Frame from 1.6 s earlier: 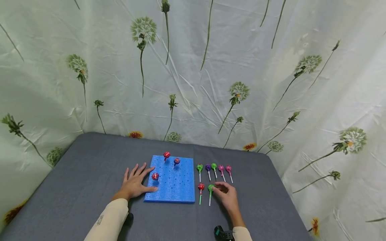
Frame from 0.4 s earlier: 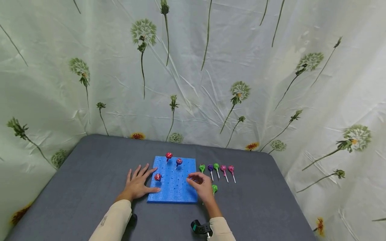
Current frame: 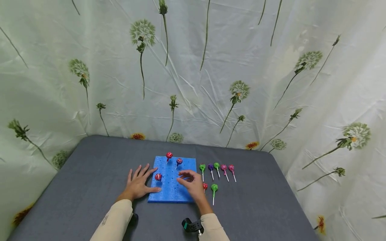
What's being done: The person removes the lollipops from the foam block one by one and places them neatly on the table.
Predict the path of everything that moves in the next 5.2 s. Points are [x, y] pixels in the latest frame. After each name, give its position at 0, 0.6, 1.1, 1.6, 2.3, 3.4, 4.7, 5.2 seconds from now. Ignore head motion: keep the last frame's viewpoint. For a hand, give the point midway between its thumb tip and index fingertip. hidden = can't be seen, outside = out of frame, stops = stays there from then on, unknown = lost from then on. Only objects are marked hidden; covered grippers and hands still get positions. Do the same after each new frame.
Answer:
purple lollipop: [159, 177] [159, 177] [159, 177] [159, 177] [160, 176] [174, 175] [191, 184] [199, 185]
right hand: [176, 177] [160, 179] [155, 179] [155, 178] [155, 177] [170, 176] [187, 185] [196, 186]

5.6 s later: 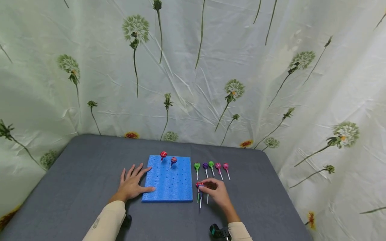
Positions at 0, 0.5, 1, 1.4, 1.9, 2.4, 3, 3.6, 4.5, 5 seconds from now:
purple lollipop: [200, 185] [212, 186] [217, 188] stops
right hand: [199, 187] [210, 187] [215, 188] [216, 185] [214, 186] [214, 185] [218, 181] [207, 174] [185, 166] [175, 162]

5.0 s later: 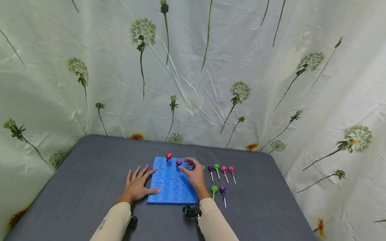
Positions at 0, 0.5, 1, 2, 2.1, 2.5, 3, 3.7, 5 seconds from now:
purple lollipop: [179, 163] [179, 162] [179, 163] [180, 165] [180, 165] [183, 161] [186, 163] [188, 176] [204, 184]
right hand: [180, 163] [175, 163] [175, 163] [176, 165] [176, 166] [178, 162] [181, 164] [185, 176] [202, 184]

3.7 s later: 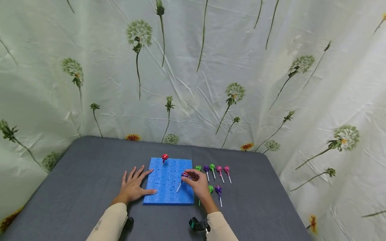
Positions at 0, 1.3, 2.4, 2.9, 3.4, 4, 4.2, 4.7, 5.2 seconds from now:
purple lollipop: [185, 176] [200, 184] [219, 189] [227, 191] stops
right hand: [181, 176] [198, 184] [217, 190] [227, 189] [226, 188] [225, 187] [225, 187] [226, 184] [221, 179]

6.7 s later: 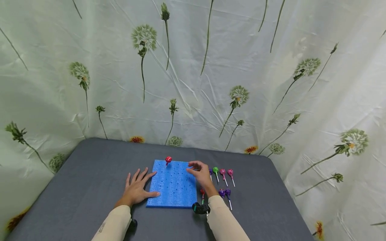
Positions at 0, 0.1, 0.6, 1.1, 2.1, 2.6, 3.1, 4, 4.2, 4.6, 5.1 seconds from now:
red lollipop: [168, 159] [168, 159] [168, 159] [168, 160] [168, 160] [169, 159] [173, 160] [187, 168] [190, 172] [197, 176] [208, 180]
right hand: [186, 168] [183, 168] [173, 167] [165, 162] [165, 161] [166, 160] [170, 161] [185, 169] [188, 172] [194, 176] [206, 180]

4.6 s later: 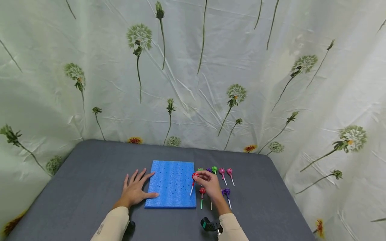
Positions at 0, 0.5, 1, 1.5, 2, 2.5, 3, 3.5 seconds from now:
red lollipop: [195, 175] [206, 179] [215, 183] [226, 187] [233, 190] stops
right hand: [193, 176] [204, 180] [213, 184] [225, 186] [232, 189] [235, 190] [233, 190] [232, 190]

